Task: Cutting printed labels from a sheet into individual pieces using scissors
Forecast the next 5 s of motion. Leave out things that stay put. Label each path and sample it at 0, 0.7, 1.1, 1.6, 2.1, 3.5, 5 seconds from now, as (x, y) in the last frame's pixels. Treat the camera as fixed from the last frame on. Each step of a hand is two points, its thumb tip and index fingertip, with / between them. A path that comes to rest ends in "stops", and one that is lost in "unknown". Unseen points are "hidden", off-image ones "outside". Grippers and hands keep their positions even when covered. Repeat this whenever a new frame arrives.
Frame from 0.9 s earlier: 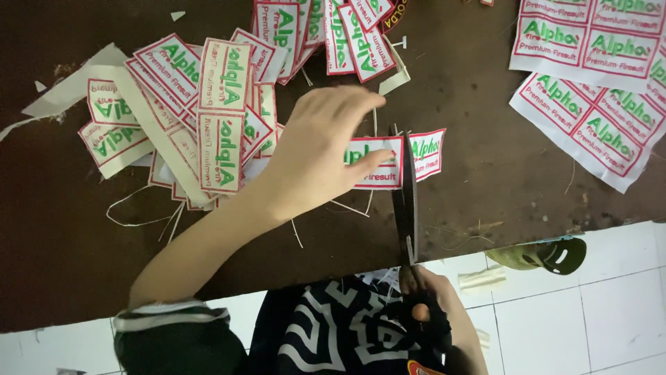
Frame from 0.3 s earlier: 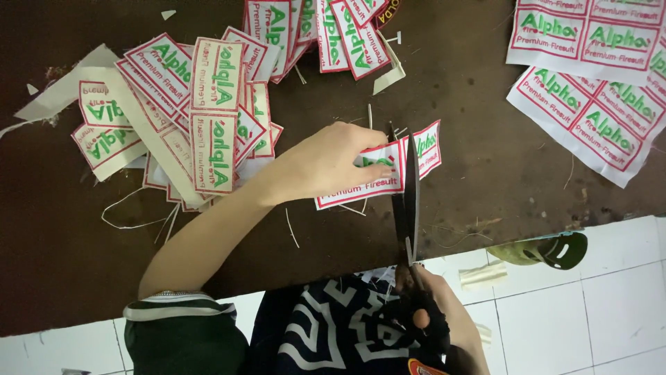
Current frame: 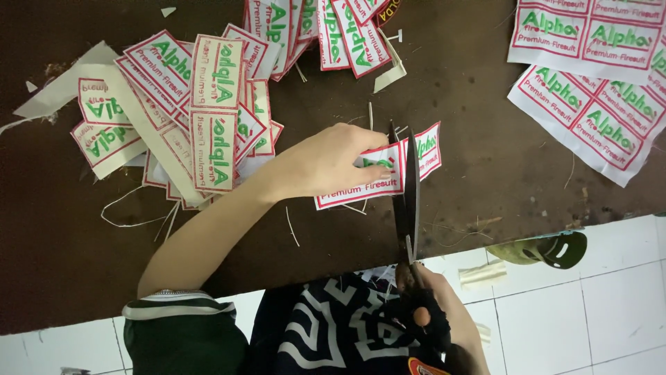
white Alpha label with red border: (360, 175) (359, 176) (359, 175) (357, 176) (355, 175) (374, 129) (375, 134)
white Alpha label with red border: (426, 153) (421, 148) (424, 145) (429, 148) (413, 133) (409, 127) (409, 127)
left hand: (385, 172)/(371, 174) (387, 171)/(376, 174) (390, 164)/(358, 168) (394, 155)/(362, 170) (392, 153)/(355, 164) (382, 128)/(374, 121) (385, 134)/(370, 129)
right hand: (430, 310)/(413, 297) (418, 304)/(412, 298) (413, 304)/(412, 298) (409, 298)/(417, 299) (406, 296)/(417, 298) (425, 311)/(410, 299) (406, 299)/(414, 298)

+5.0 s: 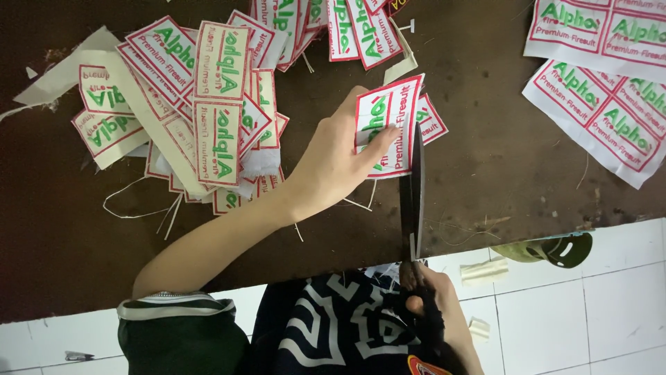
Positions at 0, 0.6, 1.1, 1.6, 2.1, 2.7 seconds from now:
white Alpha label with red border: (386, 129) (382, 129) (392, 146) (392, 146) (390, 146) (396, 172)
left hand: (396, 130)/(381, 124) (399, 132)/(392, 139) (405, 151)/(404, 153) (406, 151)/(404, 151) (411, 141)/(380, 160) (417, 163)/(395, 176)

